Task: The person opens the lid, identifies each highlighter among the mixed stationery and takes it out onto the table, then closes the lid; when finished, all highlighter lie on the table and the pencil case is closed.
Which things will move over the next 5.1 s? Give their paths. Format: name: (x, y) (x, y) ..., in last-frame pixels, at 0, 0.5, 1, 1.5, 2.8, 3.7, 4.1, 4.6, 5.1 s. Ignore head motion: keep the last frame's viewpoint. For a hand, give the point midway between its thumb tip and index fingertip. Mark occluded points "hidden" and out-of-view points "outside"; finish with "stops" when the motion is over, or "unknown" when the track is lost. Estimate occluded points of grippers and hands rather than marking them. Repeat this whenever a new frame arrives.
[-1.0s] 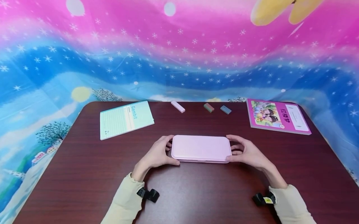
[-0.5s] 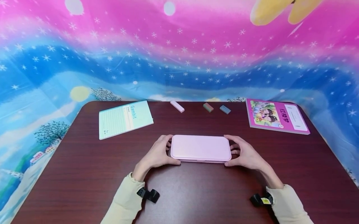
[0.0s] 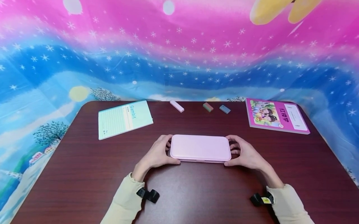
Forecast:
pink pencil case: (200, 149) (201, 148) (201, 148) (201, 148) (201, 144) (200, 138) stops
right hand: (221, 150) (221, 150) (223, 147) (226, 146) (227, 130) (222, 124) (221, 126) (227, 123) (210, 129)

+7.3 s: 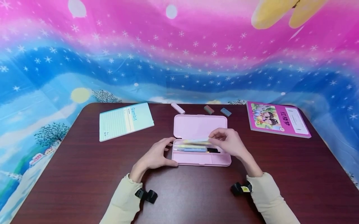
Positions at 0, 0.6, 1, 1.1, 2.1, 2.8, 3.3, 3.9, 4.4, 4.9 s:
pale green-white highlighter: (197, 140) (212, 127) (225, 127) (230, 128) (244, 136) stops
right hand: (206, 138) (226, 127) (238, 128) (243, 129) (257, 134) (254, 137) (253, 137) (249, 128) (222, 130) (205, 135)

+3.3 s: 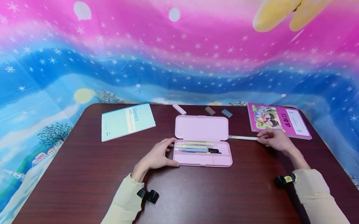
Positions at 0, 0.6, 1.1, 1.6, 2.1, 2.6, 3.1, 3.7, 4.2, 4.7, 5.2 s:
pale yellow highlighter: (192, 147) (192, 147) (192, 147) (192, 147) (192, 147) (192, 147) (193, 147) (194, 147) (194, 144) (202, 134) (215, 130)
right hand: (254, 138) (250, 128) (223, 131) (206, 135) (201, 145) (202, 149) (202, 149) (202, 147) (202, 142) (211, 134) (228, 130)

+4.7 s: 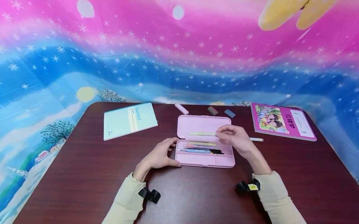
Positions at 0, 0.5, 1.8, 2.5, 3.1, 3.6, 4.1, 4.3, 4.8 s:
pale yellow highlighter: (204, 134) (218, 131) (248, 144) (247, 144) (248, 144) stops
right hand: (213, 134) (231, 130) (261, 143) (258, 144) (259, 143) (259, 142) (241, 137) (228, 141) (208, 141)

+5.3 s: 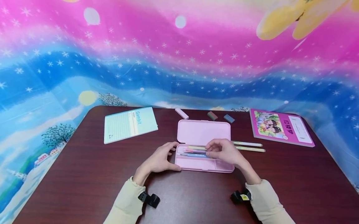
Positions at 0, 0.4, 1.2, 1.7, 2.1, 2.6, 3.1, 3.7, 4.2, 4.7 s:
light blue highlighter: (194, 155) (194, 155) (196, 153) (200, 148) (207, 143) (221, 142) (241, 145) (252, 152) (249, 152) (249, 153)
right hand: (203, 152) (203, 157) (206, 153) (209, 145) (218, 141) (232, 139) (253, 144) (266, 151) (262, 152) (261, 153)

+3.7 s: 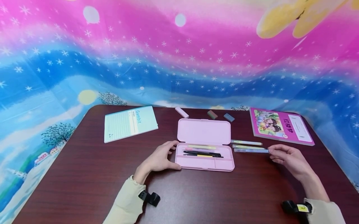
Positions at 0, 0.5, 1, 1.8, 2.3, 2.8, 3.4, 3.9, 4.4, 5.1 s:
right hand: (266, 150) (262, 151) (260, 152) (260, 153) (259, 147) (234, 141) (214, 148) (213, 153) (213, 155) (215, 148)

